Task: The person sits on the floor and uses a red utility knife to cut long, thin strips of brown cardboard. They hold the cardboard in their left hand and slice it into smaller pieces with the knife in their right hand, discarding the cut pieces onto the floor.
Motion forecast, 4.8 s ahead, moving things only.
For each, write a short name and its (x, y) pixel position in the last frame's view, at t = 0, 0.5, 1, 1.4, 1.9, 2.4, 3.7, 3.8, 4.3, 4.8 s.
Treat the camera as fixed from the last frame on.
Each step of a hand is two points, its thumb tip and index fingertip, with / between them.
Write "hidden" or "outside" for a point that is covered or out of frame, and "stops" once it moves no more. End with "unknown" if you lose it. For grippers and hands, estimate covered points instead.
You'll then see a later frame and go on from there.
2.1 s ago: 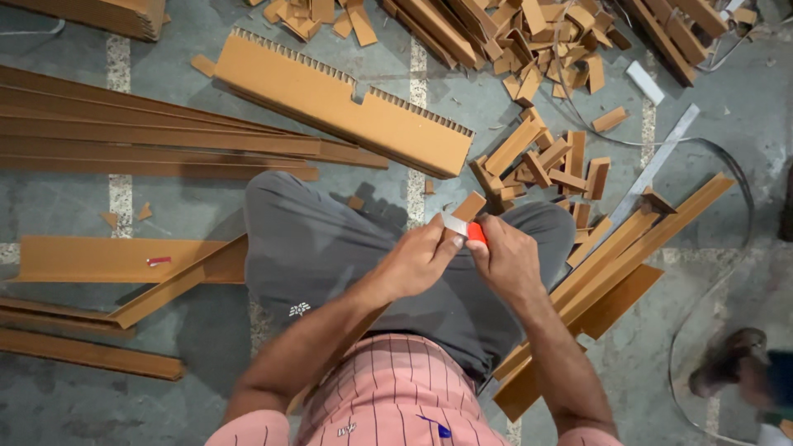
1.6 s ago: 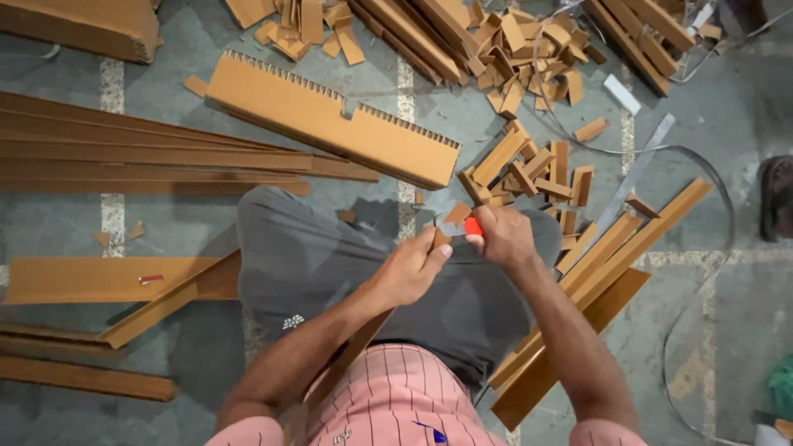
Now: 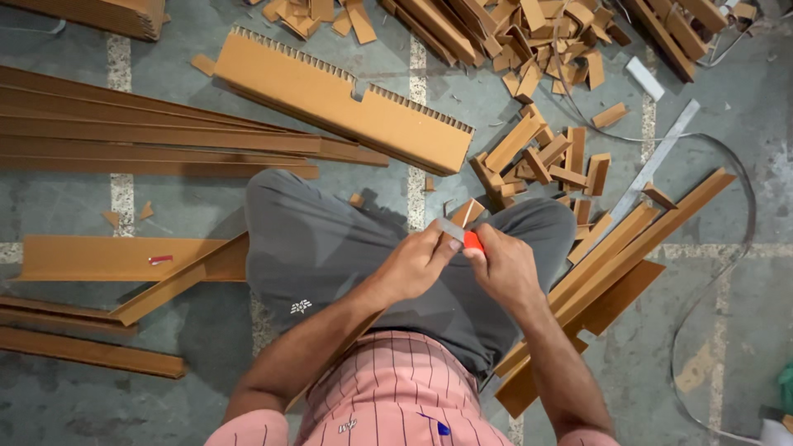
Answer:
red utility knife: (472, 240) (473, 242) (472, 235) (576, 213) (469, 248) (574, 212) (522, 225) (507, 235) (520, 207) (521, 166)
long brown cardboard strip: (370, 320) (372, 323) (371, 321) (357, 343) (365, 335) (347, 352) (190, 363) (192, 300) outside (453, 27)
long brown cardboard strip: (143, 154) (143, 154) (143, 154) (143, 154) (143, 154) (143, 154) (143, 154) (143, 154) (143, 154) (71, 157)
left hand: (454, 242)/(453, 234) (458, 244)/(456, 233) (457, 239)/(457, 235) (446, 267)/(441, 260) (449, 264)/(444, 248) (429, 269)/(426, 273) (445, 271)/(430, 261) (442, 262)/(429, 250) (509, 173)/(514, 159) (269, 140)/(267, 137)
right hand: (462, 245)/(480, 243) (462, 246)/(479, 241) (464, 238)/(482, 229) (568, 206)/(573, 209) (458, 254)/(478, 247) (565, 206)/(571, 206) (498, 214)/(495, 218) (492, 226)/(490, 218) (516, 184)/(515, 173) (518, 137)/(517, 135)

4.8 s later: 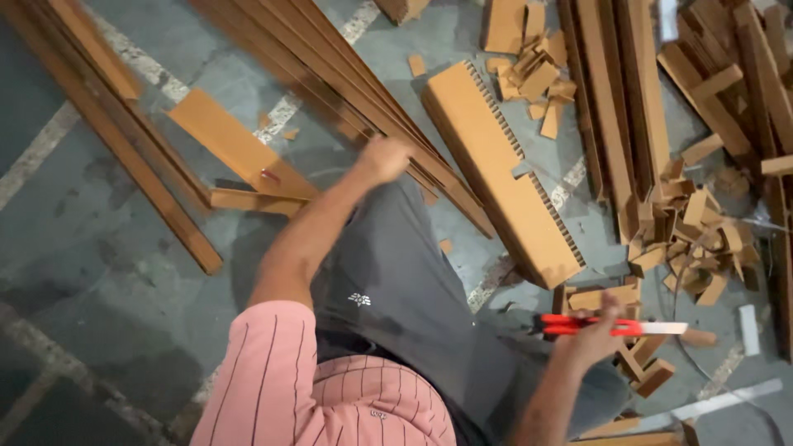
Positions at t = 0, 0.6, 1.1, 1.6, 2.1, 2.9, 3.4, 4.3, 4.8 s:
red utility knife: (602, 327) (553, 333) (558, 330) (566, 354) (552, 369) (540, 363) (678, 368) (548, 361) (553, 354)
long brown cardboard strip: (304, 87) (320, 88) (389, 212) (486, 388) (487, 379) (481, 379) (482, 412) (500, 380) (508, 384)
left hand: (414, 162)/(413, 159) (394, 149)/(395, 147) (494, 260)/(481, 248) (495, 372)/(492, 346) (533, 356)/(528, 342) (526, 356)/(523, 340) (524, 365)/(526, 352) (540, 351)/(537, 344) (541, 359)/(532, 349)
right hand: (616, 303)/(615, 300) (560, 311)/(558, 301) (562, 312)/(582, 297) (562, 335)/(569, 324) (553, 370)/(554, 361) (533, 360)/(546, 362) (643, 369)/(641, 376) (539, 358)/(553, 367) (544, 352)/(561, 355)

